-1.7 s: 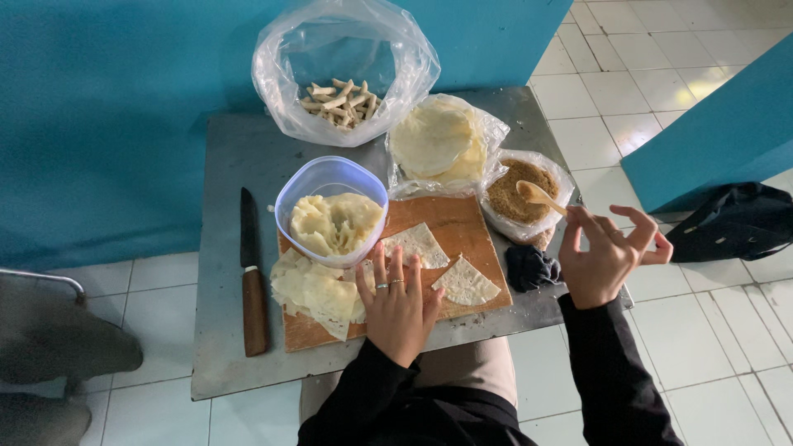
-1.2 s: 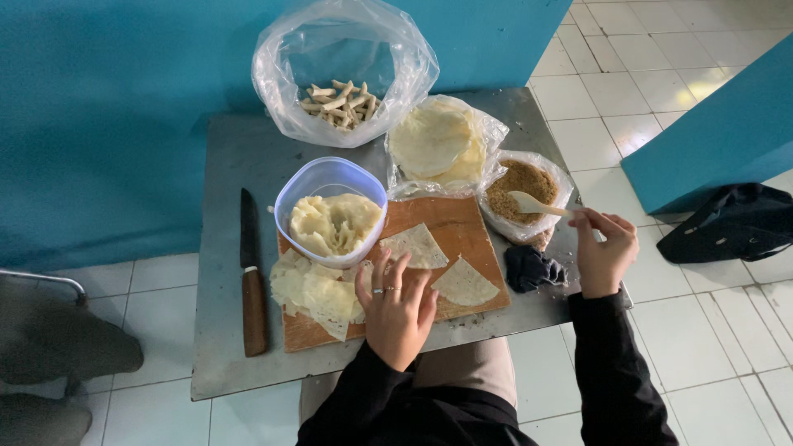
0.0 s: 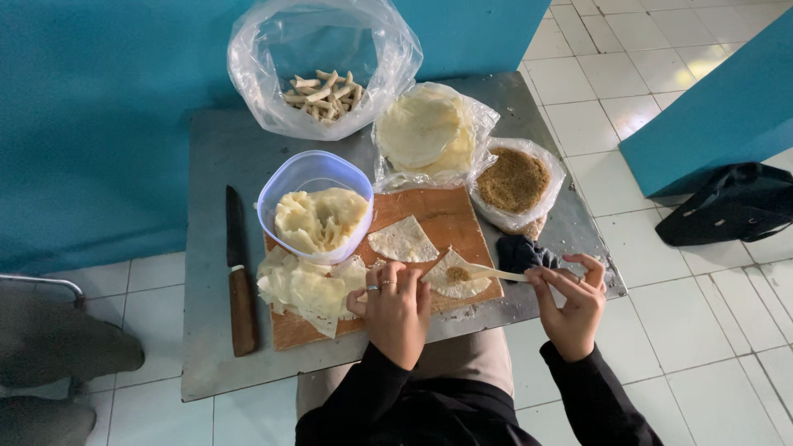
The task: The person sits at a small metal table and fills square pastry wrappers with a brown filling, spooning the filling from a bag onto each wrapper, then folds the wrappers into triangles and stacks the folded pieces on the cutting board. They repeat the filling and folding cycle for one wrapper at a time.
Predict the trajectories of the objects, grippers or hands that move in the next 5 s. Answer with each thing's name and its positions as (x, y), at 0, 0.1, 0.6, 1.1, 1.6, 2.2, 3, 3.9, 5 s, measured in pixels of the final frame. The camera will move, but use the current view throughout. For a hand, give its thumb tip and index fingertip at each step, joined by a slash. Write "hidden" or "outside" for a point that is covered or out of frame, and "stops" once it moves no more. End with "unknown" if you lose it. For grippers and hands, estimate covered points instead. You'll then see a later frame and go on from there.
small pale spoon: (488, 273) (488, 274) (485, 275) (484, 275) (493, 278) (493, 277) (536, 211) (540, 193) (539, 192)
left hand: (426, 287)/(418, 274) (428, 287)/(422, 273) (424, 286)/(418, 274) (429, 289)/(425, 277) (422, 285)/(416, 271) (422, 284)/(417, 270) (419, 278)/(409, 260) (401, 267)/(390, 230) (400, 266)/(392, 246)
right hand: (535, 275)/(533, 269) (537, 277)/(534, 272) (531, 282)/(527, 280) (536, 283)/(529, 281) (550, 289)/(540, 287) (547, 289)/(538, 288) (585, 225)/(577, 226) (582, 201)/(578, 197) (584, 199)/(580, 198)

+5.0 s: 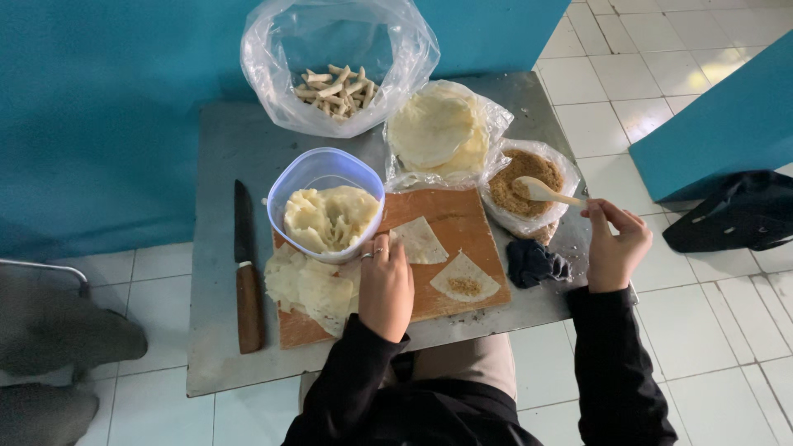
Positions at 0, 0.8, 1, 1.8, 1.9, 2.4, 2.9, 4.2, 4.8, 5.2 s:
small pale spoon: (549, 195) (453, 234) (449, 237) (439, 249) (444, 248) (468, 233) (545, 196) (458, 237) (443, 251) (496, 216)
left hand: (405, 265)/(399, 245) (401, 268)/(400, 237) (400, 268)/(399, 236) (400, 268)/(394, 229) (400, 268)/(394, 228) (402, 268)/(397, 230) (400, 271)/(396, 231) (404, 268)/(400, 229) (404, 267)/(396, 228) (410, 271)/(406, 253)
right hand: (595, 204)/(591, 202) (498, 232)/(496, 224) (486, 240)/(486, 229) (480, 265)/(468, 258) (481, 263)/(474, 257) (507, 245)/(515, 249) (583, 208)/(577, 204) (498, 240)/(497, 234) (488, 272)/(477, 267) (548, 235)/(551, 226)

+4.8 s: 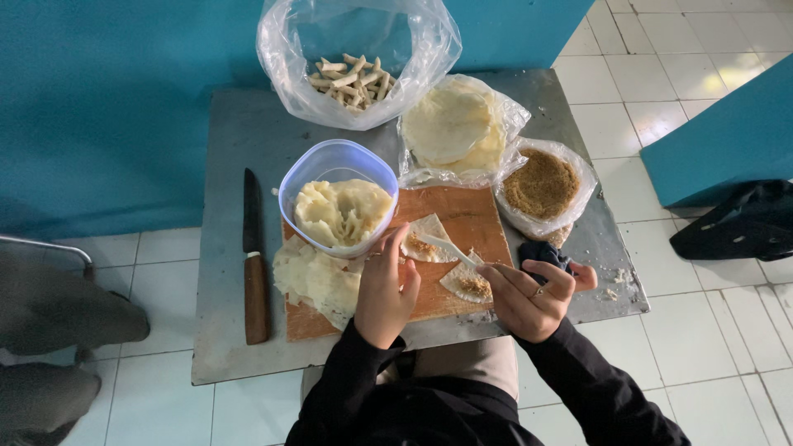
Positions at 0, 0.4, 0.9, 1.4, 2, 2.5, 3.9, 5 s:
small pale spoon: (452, 249) (507, 216) (534, 200) stops
left hand: (410, 263)/(405, 223) (417, 267)/(414, 249) (444, 286)/(435, 273) (448, 287)/(447, 279) (457, 285)/(463, 258) (464, 286)/(467, 257) (455, 291)/(463, 275) (453, 294)/(457, 284)
right hand: (495, 272)/(485, 267) (558, 237)/(562, 228) (542, 257)/(540, 251) (498, 292)/(505, 286) (491, 287)/(520, 270) (481, 272)/(497, 240) (469, 310)/(483, 277) (476, 283)/(473, 274)

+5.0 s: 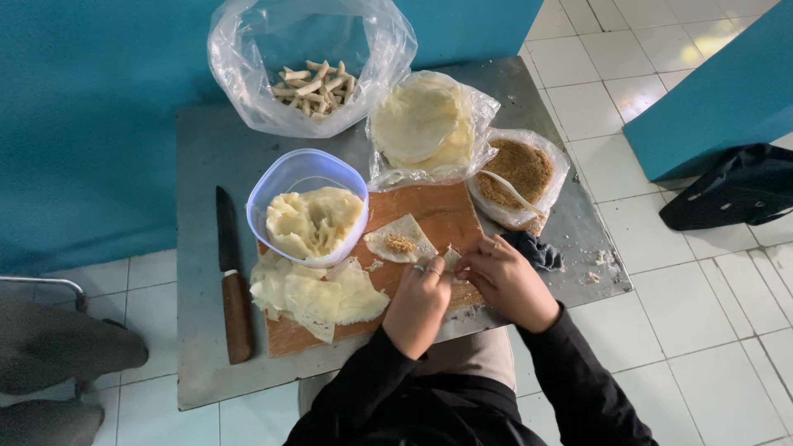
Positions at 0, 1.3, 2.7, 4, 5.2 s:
wedge-shaped pastry wrapper: (454, 264) (456, 264) (452, 258) (449, 252) (454, 241)
left hand: (443, 290)/(446, 279) (437, 276)/(442, 275) (437, 275)/(440, 268) (440, 264)/(442, 257) (427, 258)/(442, 232)
right hand: (465, 277)/(460, 268) (464, 279)/(463, 264) (463, 275)/(455, 264) (461, 263)/(451, 250) (466, 243)/(462, 230)

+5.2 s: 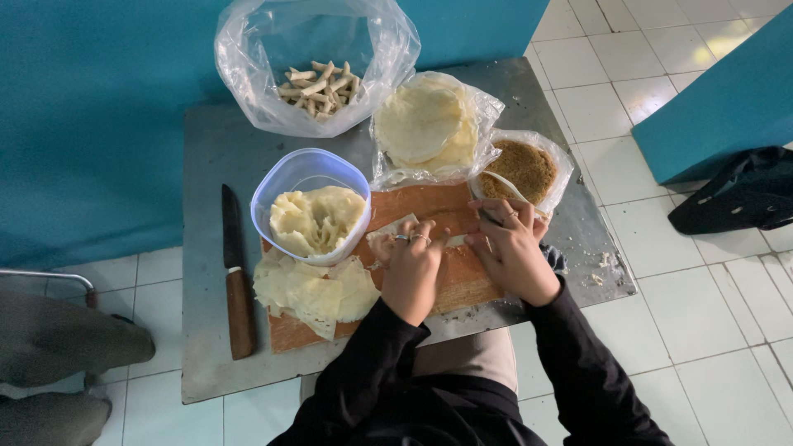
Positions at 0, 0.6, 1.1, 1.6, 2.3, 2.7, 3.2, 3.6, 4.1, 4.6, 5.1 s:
wedge-shaped pastry wrapper: (456, 242) (433, 274) (414, 291) (427, 296) (284, 67) stops
wedge-shaped pastry wrapper: (393, 234) (393, 234) (393, 234) (393, 234) (393, 234) (411, 239) stops
left hand: (430, 258)/(446, 233) (438, 283)/(437, 257) (435, 292)/(435, 263) (433, 301)/(432, 288) (389, 260)/(382, 238) (390, 240)/(388, 235) (392, 231)/(391, 224) (396, 242)/(399, 217) (399, 237)/(402, 221) (397, 238)/(400, 217) (402, 240)/(414, 214)
right hand: (469, 244)/(465, 231) (465, 260)/(452, 252) (447, 293)/(446, 281) (452, 305)/(465, 288) (411, 201)/(397, 172) (444, 254)/(459, 245) (439, 256)/(454, 242) (421, 284)/(414, 268) (433, 288)/(436, 256) (428, 256)/(443, 232) (432, 244)/(452, 212)

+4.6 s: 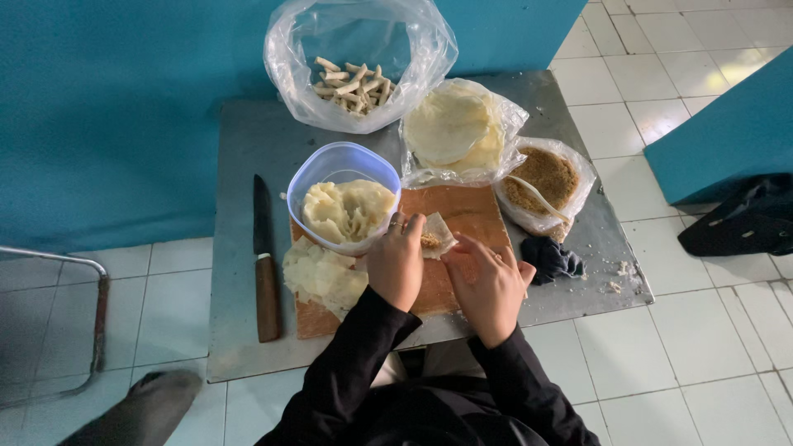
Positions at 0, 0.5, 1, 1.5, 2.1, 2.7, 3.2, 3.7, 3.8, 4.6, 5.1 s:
left hand: (414, 239)/(418, 218) (419, 241)/(433, 216) (424, 244)/(433, 222) (414, 248)/(434, 233) (419, 246)/(430, 237) (417, 238)/(429, 214) (416, 246)/(440, 229) (433, 230)/(441, 221) (429, 222)/(441, 205) (415, 248)/(418, 239) (421, 233)/(427, 217)
right hand: (444, 259)/(460, 235) (449, 246)/(470, 216) (446, 249)/(475, 216) (442, 238)/(464, 196) (442, 247)/(445, 196) (432, 254)/(440, 198) (433, 253)/(444, 194) (437, 236)/(437, 179) (435, 234)/(435, 182) (432, 249)/(441, 200) (440, 238)/(440, 209)

